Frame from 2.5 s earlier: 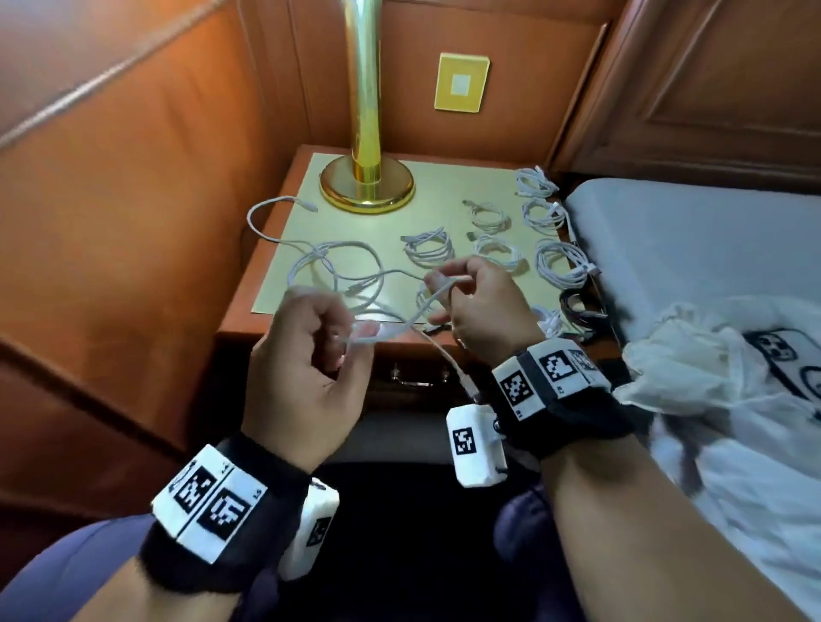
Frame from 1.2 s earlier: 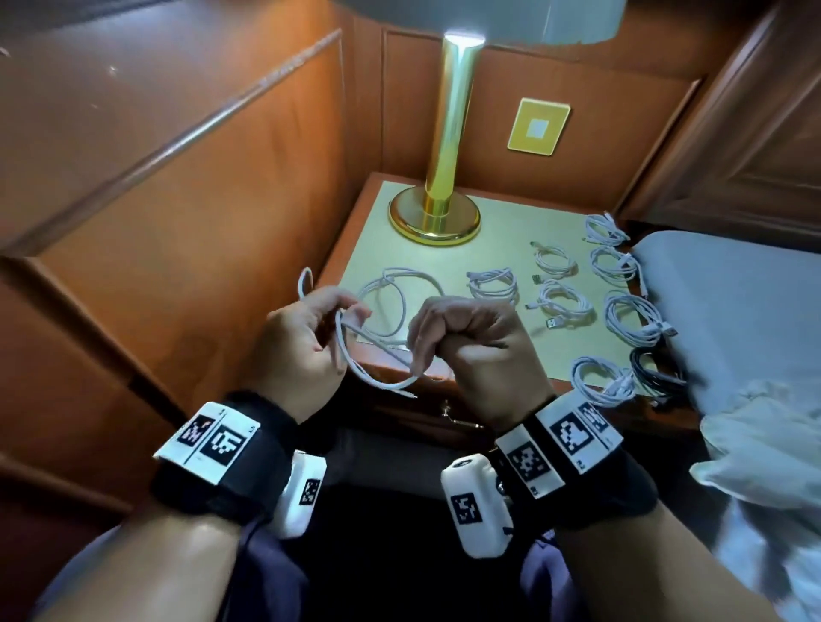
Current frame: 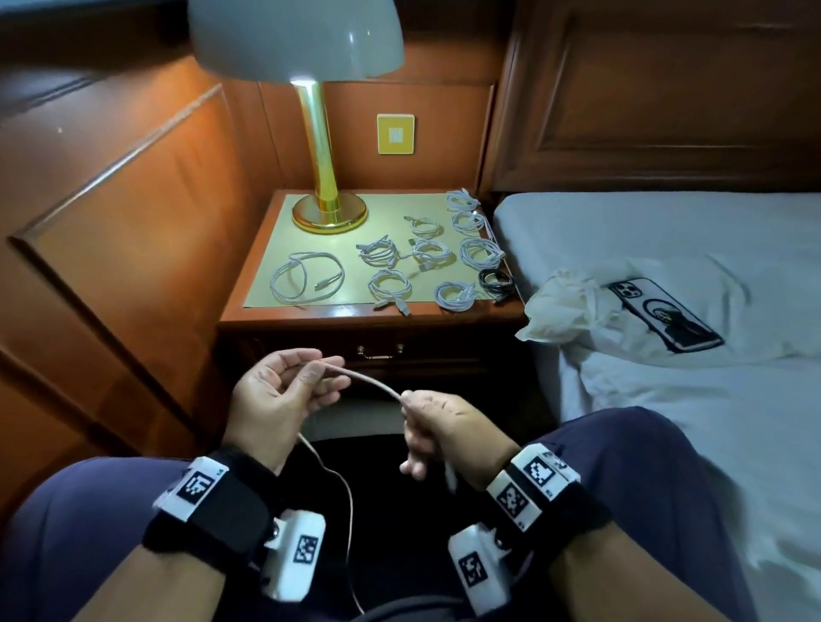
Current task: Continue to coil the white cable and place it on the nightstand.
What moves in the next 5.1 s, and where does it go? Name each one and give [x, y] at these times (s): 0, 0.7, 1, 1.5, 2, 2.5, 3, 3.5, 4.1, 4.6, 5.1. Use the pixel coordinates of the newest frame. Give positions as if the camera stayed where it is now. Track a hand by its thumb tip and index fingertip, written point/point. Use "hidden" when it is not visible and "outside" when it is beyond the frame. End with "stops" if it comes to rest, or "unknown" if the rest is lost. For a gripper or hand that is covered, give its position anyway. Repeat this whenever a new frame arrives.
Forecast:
white charging cable: [359, 381] [403, 355] [396, 400] [391, 411] [378, 420] [388, 415] [390, 403] [379, 400] [377, 411] [389, 402] [393, 407]
left hand: [315, 363]/[318, 358] [333, 379]/[332, 390] [376, 404]/[379, 405] [375, 396]/[365, 399] [378, 389]/[364, 397] [370, 384]/[375, 385] [363, 384]/[360, 392] [354, 373]/[350, 382] [359, 379]/[356, 385] [354, 378]/[369, 374] [362, 390]/[366, 382]
right hand: [397, 393]/[409, 423] [532, 322]/[533, 315] [448, 366]/[436, 373] [413, 402]/[403, 407] [399, 412]/[411, 416] [398, 403]/[394, 412] [414, 385]/[402, 389] [401, 381]/[411, 390] [403, 404]/[390, 409] [415, 379]/[406, 396] [415, 380]/[405, 399]

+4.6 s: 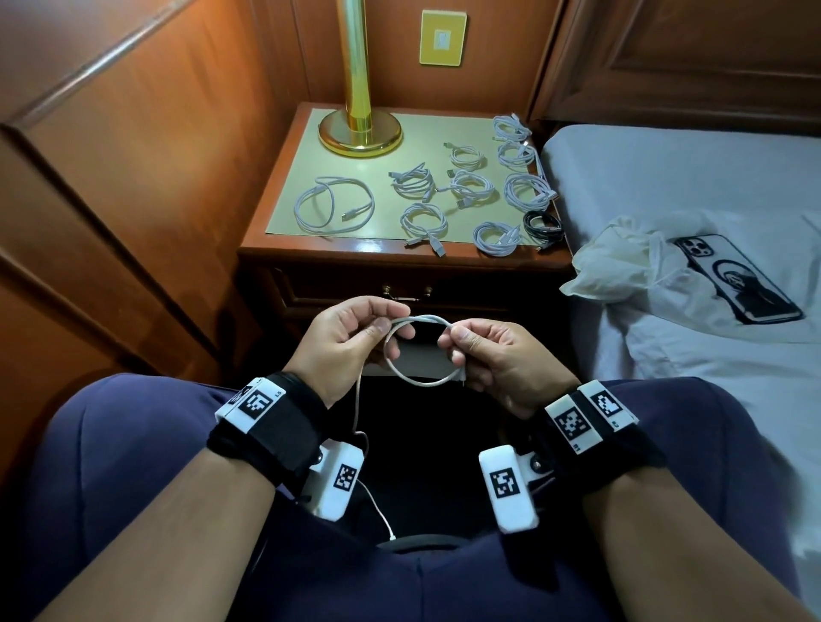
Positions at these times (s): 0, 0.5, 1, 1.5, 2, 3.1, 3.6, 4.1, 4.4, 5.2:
white charging cable: [422, 350] [427, 356] [425, 357] [425, 350] [431, 330] [524, 278] [491, 299] [420, 378] [425, 383] [468, 318]
left hand: [386, 321]/[402, 318] [394, 335]/[399, 326] [394, 332]/[412, 342] [409, 337]/[400, 355] [386, 325]/[391, 315] [336, 294]/[307, 311] [388, 350]/[388, 357] [414, 331]/[419, 345] [411, 339]/[405, 349] [408, 361]/[405, 371]
right hand: [452, 328]/[441, 346] [452, 330]/[441, 349] [443, 334]/[429, 351] [453, 322]/[441, 337] [469, 310]/[458, 324] [613, 261]/[593, 264] [546, 277]/[529, 285] [442, 340]/[435, 356] [439, 348]/[429, 365] [502, 296]/[496, 304]

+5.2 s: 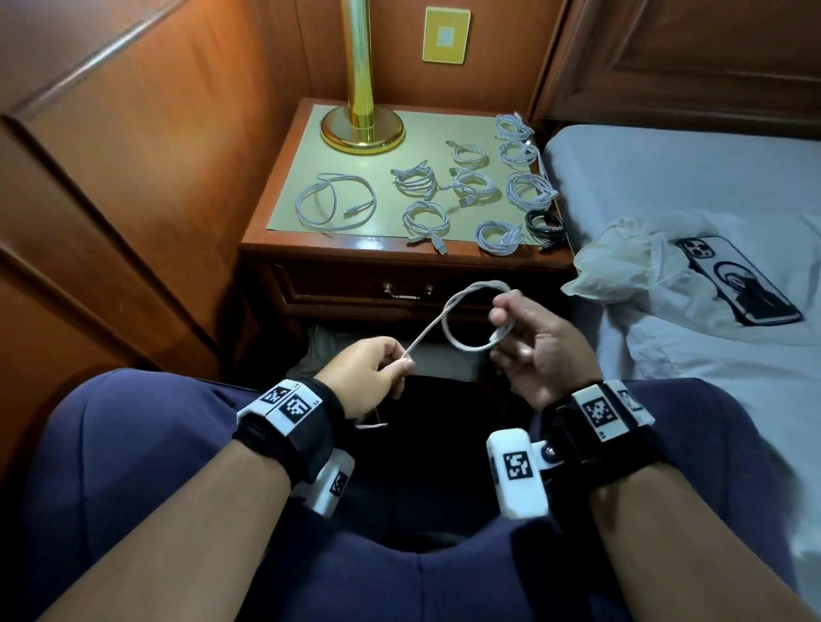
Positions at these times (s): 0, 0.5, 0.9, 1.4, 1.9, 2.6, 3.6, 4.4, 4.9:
white charging cable: [471, 317] [448, 355] [431, 377] [496, 303] [438, 359] [427, 365] [438, 330] [434, 336] [432, 353]
left hand: [410, 359]/[407, 369] [426, 366]/[426, 367] [407, 336]/[410, 333] [357, 307]/[356, 311] [437, 369]/[437, 367] [406, 322]/[420, 332] [398, 326]/[404, 335] [408, 341]/[428, 324] [442, 361]/[424, 368]
right hand: [504, 295]/[499, 303] [454, 338]/[447, 356] [442, 338]/[436, 368] [540, 281]/[528, 296] [439, 343]/[439, 364] [445, 331]/[446, 354] [465, 305]/[463, 324] [464, 308]/[457, 335] [460, 313]/[449, 336]

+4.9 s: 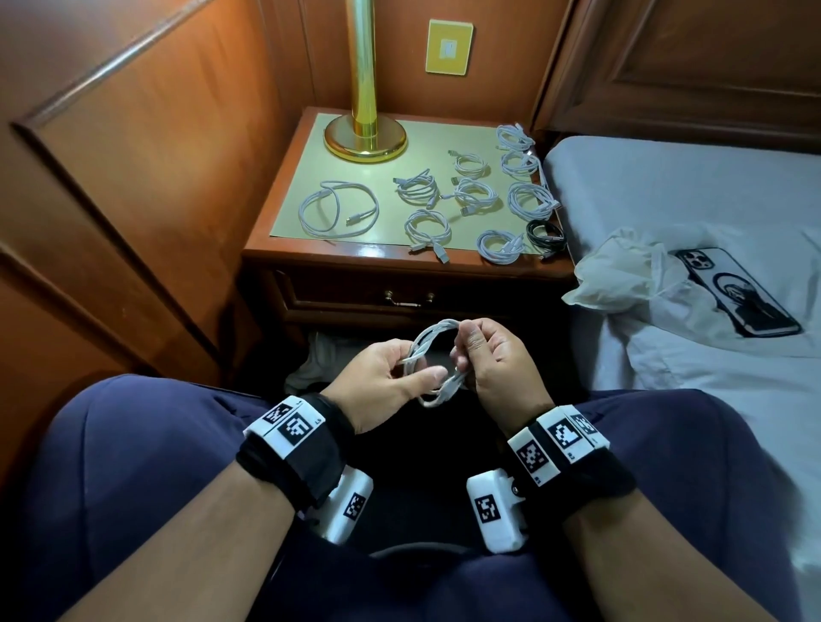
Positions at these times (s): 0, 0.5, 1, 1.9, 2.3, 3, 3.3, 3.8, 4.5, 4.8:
white charging cable: [435, 362] [445, 340] [444, 335] [434, 336] [432, 339] [431, 339] [431, 337] stops
left hand: [445, 370]/[426, 377] [437, 380]/[428, 333] [440, 364]/[426, 355] [426, 356]/[415, 350] [419, 353]/[423, 338] [428, 360]/[421, 332] [425, 359]/[422, 325] [418, 348]/[414, 323] stops
right hand: [463, 322]/[452, 345] [482, 309]/[473, 336] [483, 309]/[471, 336] [467, 320]/[456, 346] [463, 324]/[450, 348] [463, 325]/[454, 333] [463, 329]/[453, 336] [456, 342]/[439, 341] [424, 365]/[436, 361] [436, 355]/[440, 363]

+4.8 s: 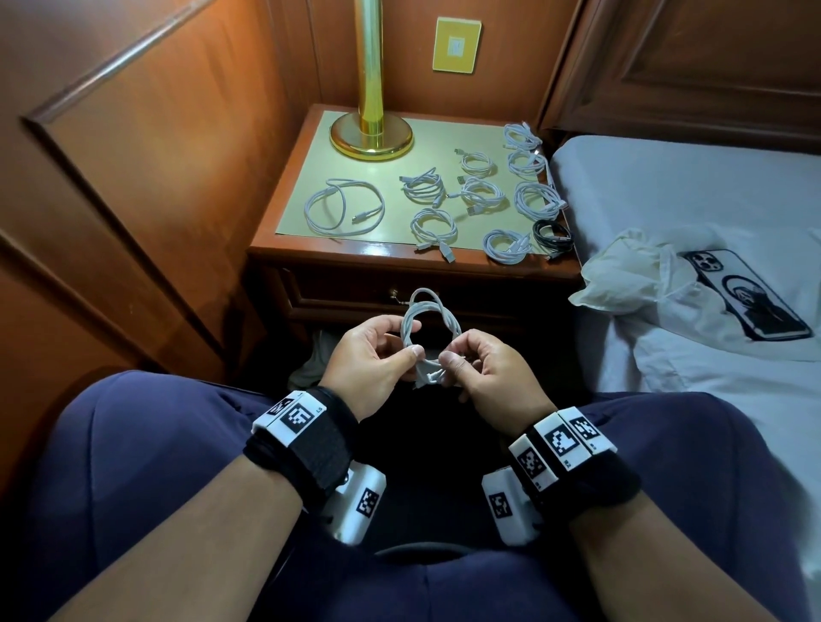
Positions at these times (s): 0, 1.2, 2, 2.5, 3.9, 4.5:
white charging cable: [431, 335] [428, 330] [429, 339] [437, 267] [360, 218] [368, 223]
white charging cable: [344, 208] [344, 208] [344, 208] [344, 208] [201, 148] [322, 284]
left hand: [420, 349]/[419, 329] [413, 343]/[415, 338] [409, 341]/[415, 341] [380, 264]/[389, 266] [165, 124]/[191, 135] [309, 228]/[297, 281]
right hand: [442, 355]/[446, 363] [458, 331]/[468, 320] [459, 338]/[454, 332] [466, 266]/[462, 264] [386, 219]/[384, 229] [356, 237]/[362, 267]

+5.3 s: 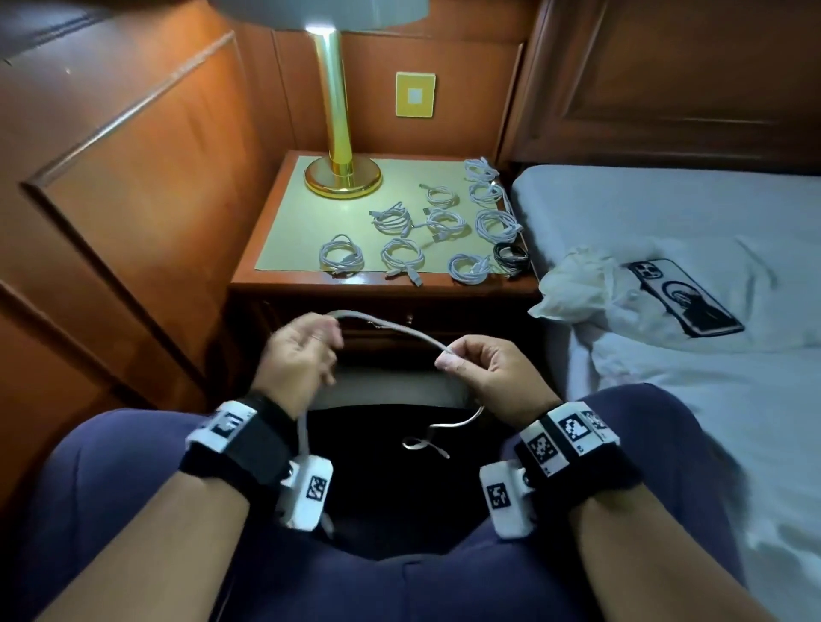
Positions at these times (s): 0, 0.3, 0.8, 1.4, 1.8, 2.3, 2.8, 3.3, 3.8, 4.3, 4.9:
white charging cable: [385, 326] [378, 321] [376, 325] [403, 346] [390, 323] [417, 375] [400, 373] [413, 377] [400, 370] [443, 321] [435, 338]
left hand: [324, 323]/[335, 339] [265, 320]/[253, 319] [310, 302]/[320, 320] [402, 363]/[401, 390] [333, 322]/[320, 349] [405, 382]/[406, 381] [396, 362]/[378, 369] [403, 361]/[395, 366] [392, 357]/[390, 350] [344, 331]/[352, 329] [386, 372]/[399, 372]
right hand: [441, 358]/[446, 371] [476, 324]/[479, 343] [441, 351]/[445, 370] [436, 344]/[428, 357] [478, 324]/[470, 331] [449, 349]/[424, 335] [426, 387]/[400, 362] [430, 367]/[415, 362] [424, 364]/[403, 367] [477, 316]/[462, 321] [458, 334]/[447, 348]

